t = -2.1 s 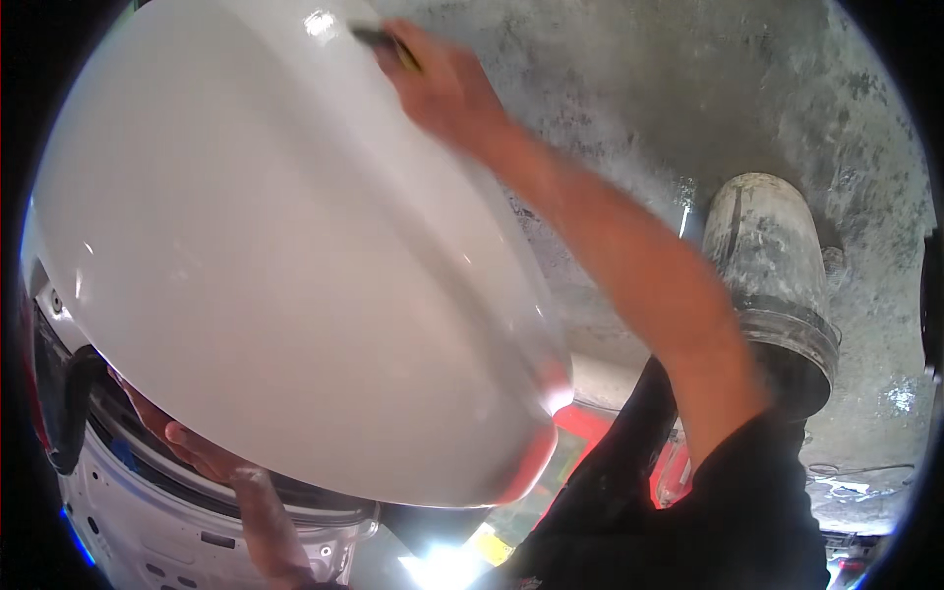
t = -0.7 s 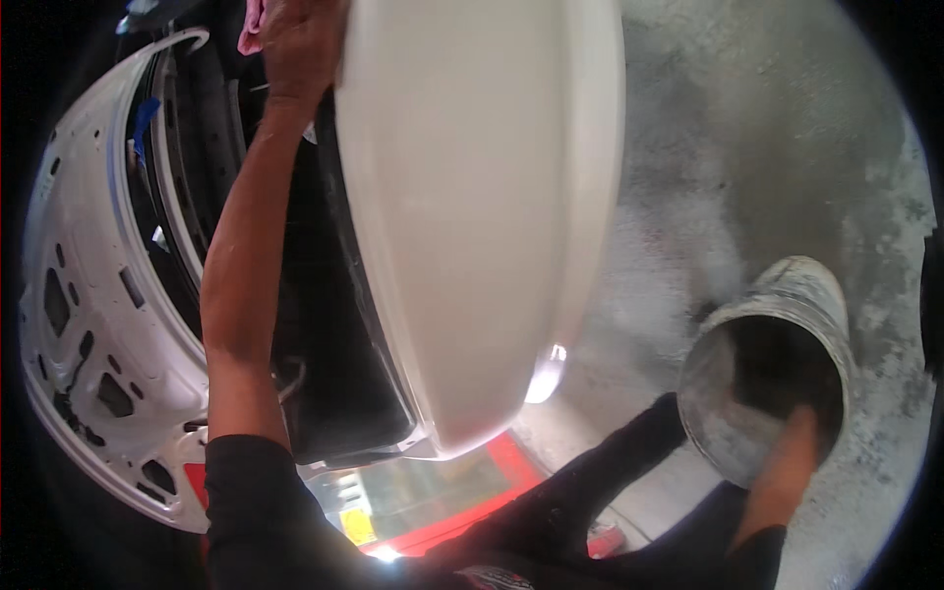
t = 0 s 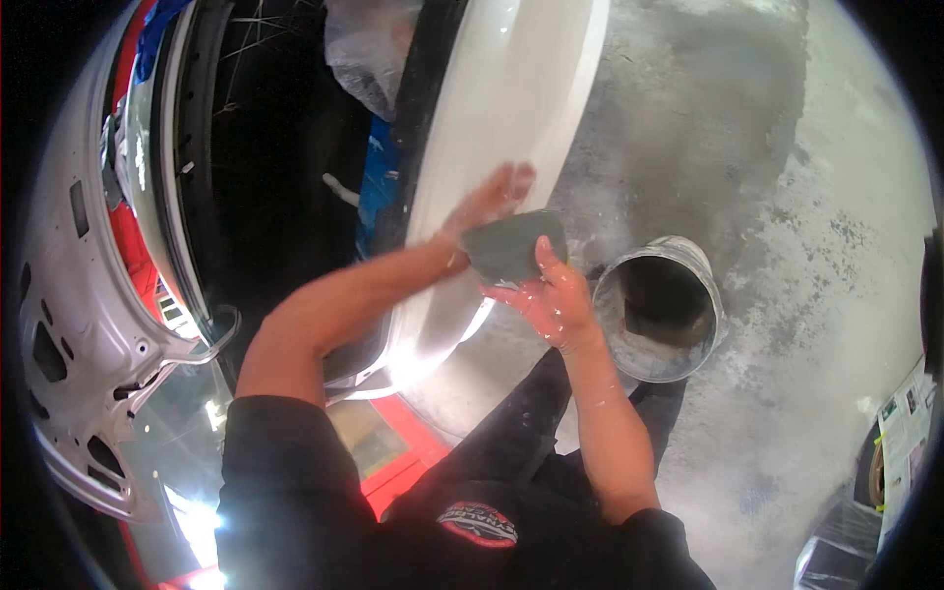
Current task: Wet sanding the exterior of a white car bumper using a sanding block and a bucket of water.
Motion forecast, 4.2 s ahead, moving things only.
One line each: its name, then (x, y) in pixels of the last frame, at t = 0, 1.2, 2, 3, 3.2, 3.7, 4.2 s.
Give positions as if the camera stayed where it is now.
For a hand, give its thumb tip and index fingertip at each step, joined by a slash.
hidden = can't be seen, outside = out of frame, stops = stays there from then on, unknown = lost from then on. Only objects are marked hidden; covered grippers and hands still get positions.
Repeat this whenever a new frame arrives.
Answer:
grey-green sandpaper with yellow back: (512, 246) (556, 222) (642, 290) (621, 350) (622, 347) (620, 322) hidden
left hand: (514, 228)/(534, 186) (499, 288)/(514, 256) (601, 301)/(607, 290) (606, 339)/(606, 339) (610, 337)/(608, 336) (603, 315)/(602, 312) (626, 321)/(622, 306)
right hand: (546, 240)/(516, 234) (567, 223)/(562, 212) (687, 275)/(641, 293) (657, 291)/(664, 286) (654, 303)/(660, 298) (662, 311)/(665, 311) (647, 344)/(652, 335)

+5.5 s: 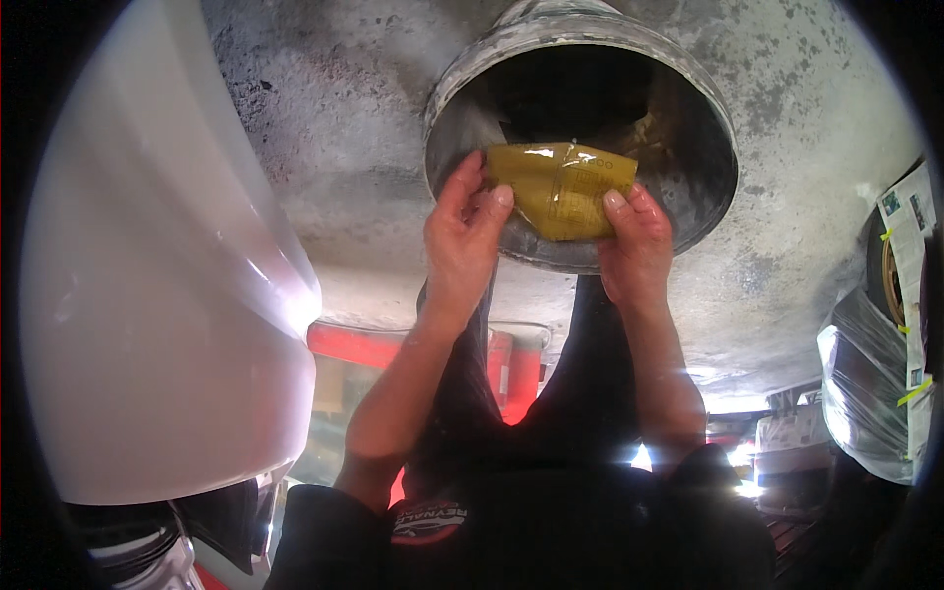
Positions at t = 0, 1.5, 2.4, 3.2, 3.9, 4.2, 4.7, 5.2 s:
dark grey sandpaper with yellow back: (561, 186) (549, 169) (567, 329) outside outside outside outside outside
left hand: (503, 192)/(479, 155) (533, 242)/(541, 211) (510, 345)/(513, 296) outside outside outside outside outside
right hand: (615, 191)/(602, 173) (583, 207)/(587, 179) (678, 373)/(723, 350) unknown

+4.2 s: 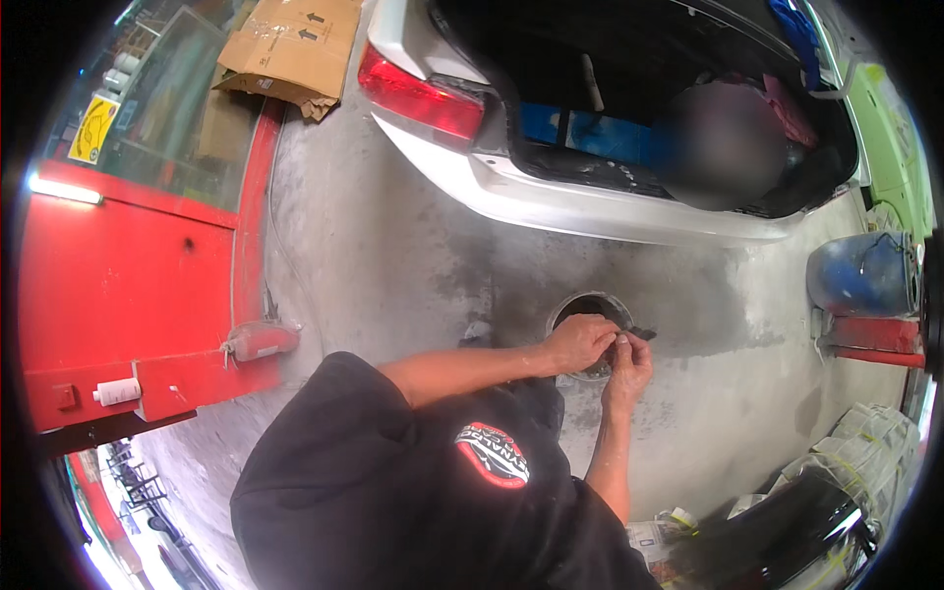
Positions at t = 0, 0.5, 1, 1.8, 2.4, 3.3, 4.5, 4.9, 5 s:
dark grey sandpaper with yellow back: (628, 333) (620, 330) (630, 333) (642, 337) (643, 343) (640, 340) (611, 310) (645, 306) (653, 307)
yellow-backed sandpaper sheet: hidden hidden hidden hidden hidden hidden (624, 345) (620, 357) (623, 365)
left hand: (613, 337)/(616, 336) (593, 332)/(603, 323) (610, 335)/(614, 334) (613, 335)/(608, 335) (619, 336)/(614, 337) (622, 337)/(621, 337) (604, 276)/(599, 277) (638, 281)/(630, 287) (645, 281)/(637, 287)
right hand: (623, 340)/(621, 337) (607, 336)/(606, 334) (623, 343)/(622, 339) (617, 350)/(618, 346) (617, 351)/(617, 344) (624, 351)/(624, 346) (647, 366)/(647, 363) (644, 368)/(641, 367) (644, 369)/(641, 368)

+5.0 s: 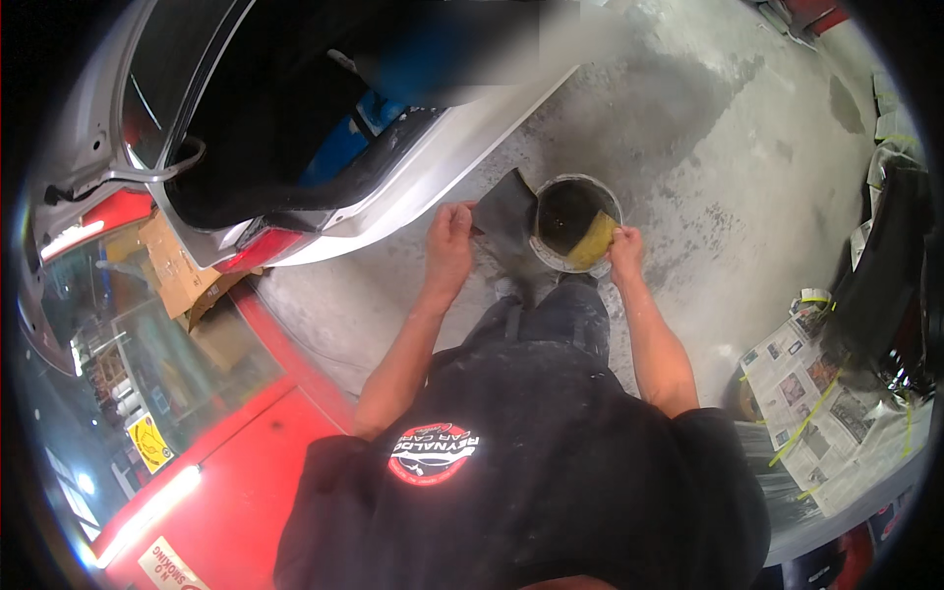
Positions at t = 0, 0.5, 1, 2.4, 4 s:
dark grey sandpaper with yellow back: (504, 214) (532, 209) (530, 188) (595, 212) (576, 215)
left hand: (467, 208)/(475, 214) (486, 190)/(499, 194) (495, 184)/(501, 188) (576, 202)/(569, 207) (565, 204)/(566, 202)
right hand: (615, 229)/(614, 230) (582, 199)/(584, 193) (538, 195)/(543, 188) (610, 234)/(611, 235) (573, 219)/(571, 224)

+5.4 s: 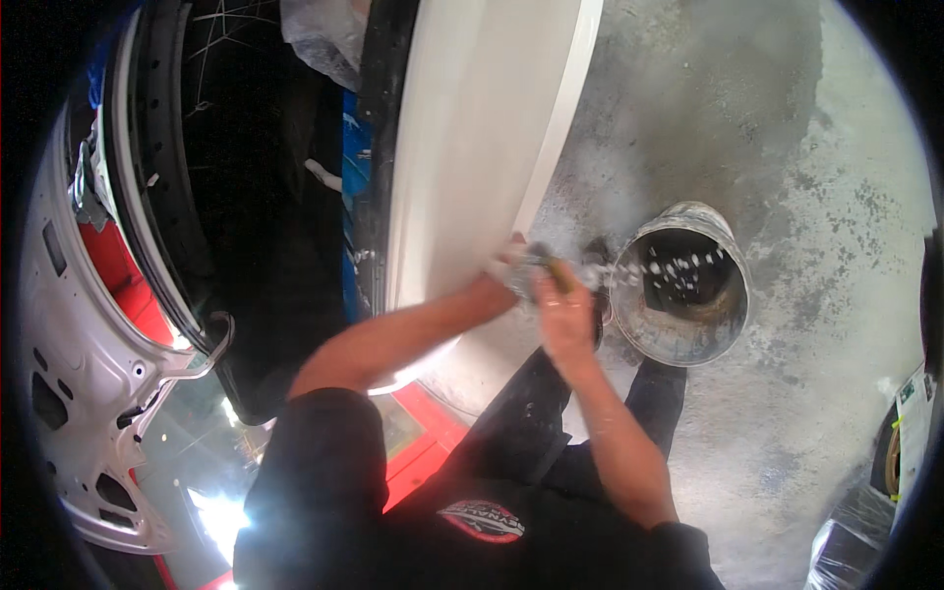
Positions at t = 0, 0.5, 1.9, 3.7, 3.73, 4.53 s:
dark grey sandpaper with yellow back: (540, 268) (586, 212) (562, 106) (451, 35) (449, 57) outside
left hand: (524, 282)/(524, 263) (467, 257)/(479, 192) (410, 10)/outside (406, 7)/outside (404, 9)/outside (415, 3)/outside
right hand: (536, 275)/(533, 262) (605, 210)/(576, 219) (556, 94)/(559, 83) (447, 12)/outside (436, 65)/(474, 16) outside

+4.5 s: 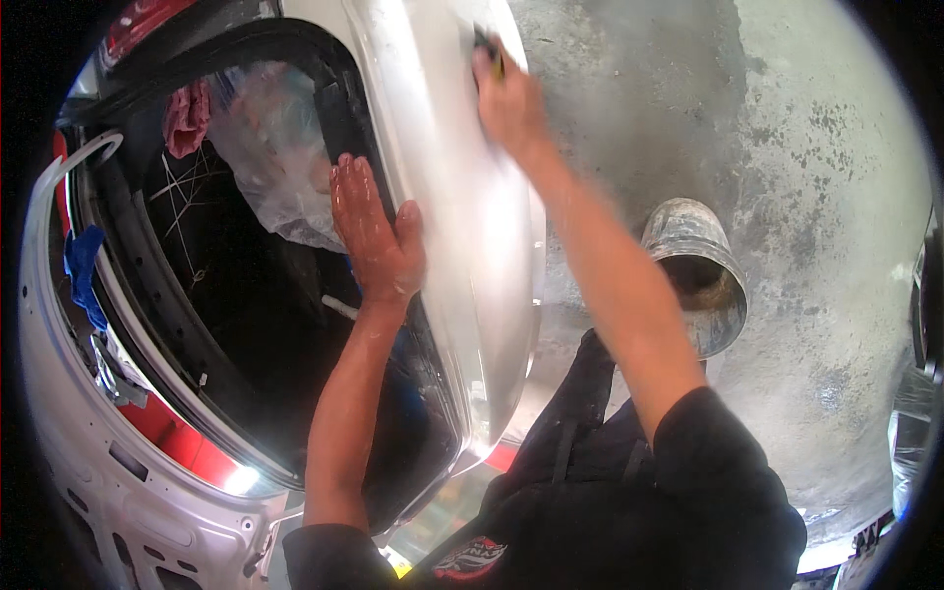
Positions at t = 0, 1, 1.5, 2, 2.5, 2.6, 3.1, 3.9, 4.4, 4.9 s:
dark grey sandpaper with yellow back: (488, 52) (518, 102) (541, 144) (547, 141) (539, 80) (533, 61) (538, 116) (509, 51) (537, 171) (543, 188)
right hand: (476, 62)/(481, 62) (507, 105)/(511, 98) (536, 138)/(522, 158) (544, 135)/(529, 145) (541, 79)/(521, 90) (530, 58)/(514, 82) (535, 118)/(516, 131) (502, 56)/(493, 52) (527, 176)/(528, 151) (531, 176)/(530, 153)

